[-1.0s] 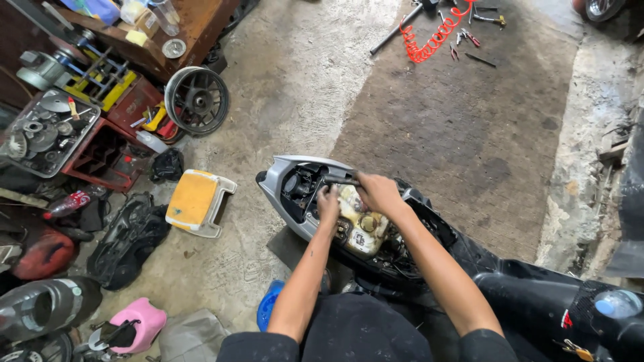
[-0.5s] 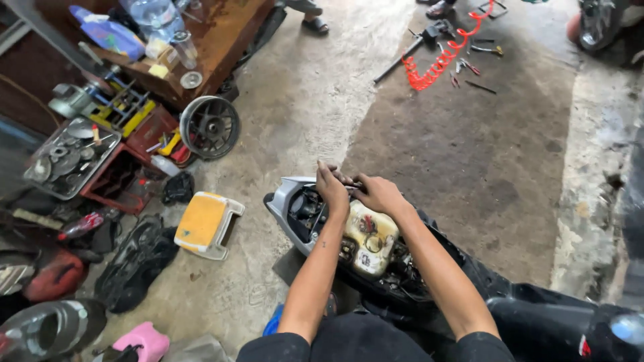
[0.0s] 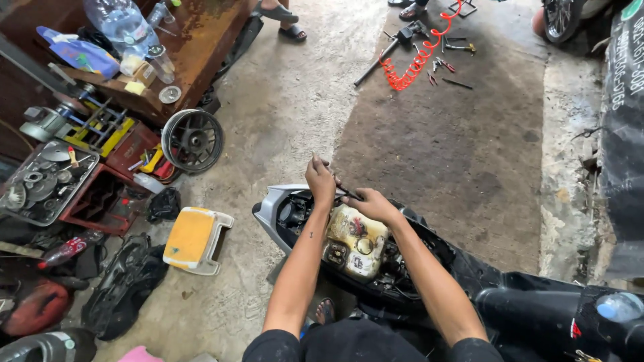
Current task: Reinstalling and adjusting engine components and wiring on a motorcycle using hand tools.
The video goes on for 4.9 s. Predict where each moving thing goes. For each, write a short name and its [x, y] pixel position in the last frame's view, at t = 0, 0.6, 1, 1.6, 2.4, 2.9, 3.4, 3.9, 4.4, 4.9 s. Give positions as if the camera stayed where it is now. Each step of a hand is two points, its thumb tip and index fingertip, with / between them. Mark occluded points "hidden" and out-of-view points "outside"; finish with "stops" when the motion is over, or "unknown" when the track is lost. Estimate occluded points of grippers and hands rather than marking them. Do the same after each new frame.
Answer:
dark metal T-handle socket wrench: [346, 192] [349, 193] [343, 193] [355, 257] [348, 269] [328, 249] [326, 248] [328, 246] [326, 233] [335, 242]
left hand: [314, 156]/[328, 165] [323, 150]/[336, 161] [318, 165]/[336, 173] [331, 240]/[328, 239] [322, 246]/[322, 241] [290, 244]/[297, 238] [281, 240]/[302, 245] [299, 199]/[311, 209] [319, 187]/[327, 197] [346, 180]/[350, 197]
right hand: [344, 199]/[356, 204] [348, 203]/[354, 206] [343, 205]/[346, 205] [376, 278]/[363, 263] [359, 288]/[347, 271] [332, 251]/[329, 247] [334, 252]/[338, 230] [331, 261]/[338, 245] [329, 243]/[329, 239] [347, 235]/[337, 238]

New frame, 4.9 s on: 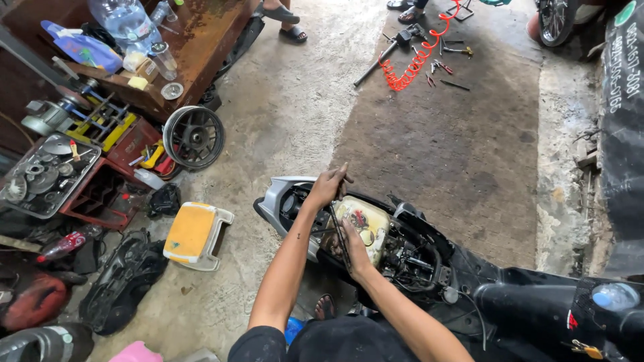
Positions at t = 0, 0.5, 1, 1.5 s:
dark metal T-handle socket wrench: [337, 227] [340, 218] [342, 244] [353, 261]
left hand: [347, 166]/[352, 183] [337, 163]/[352, 172] [322, 228]/[323, 235] [329, 244]/[320, 243]
right hand: [348, 220]/[338, 224] [324, 226]/[328, 229] [346, 256]/[341, 250] [369, 280]/[356, 263]

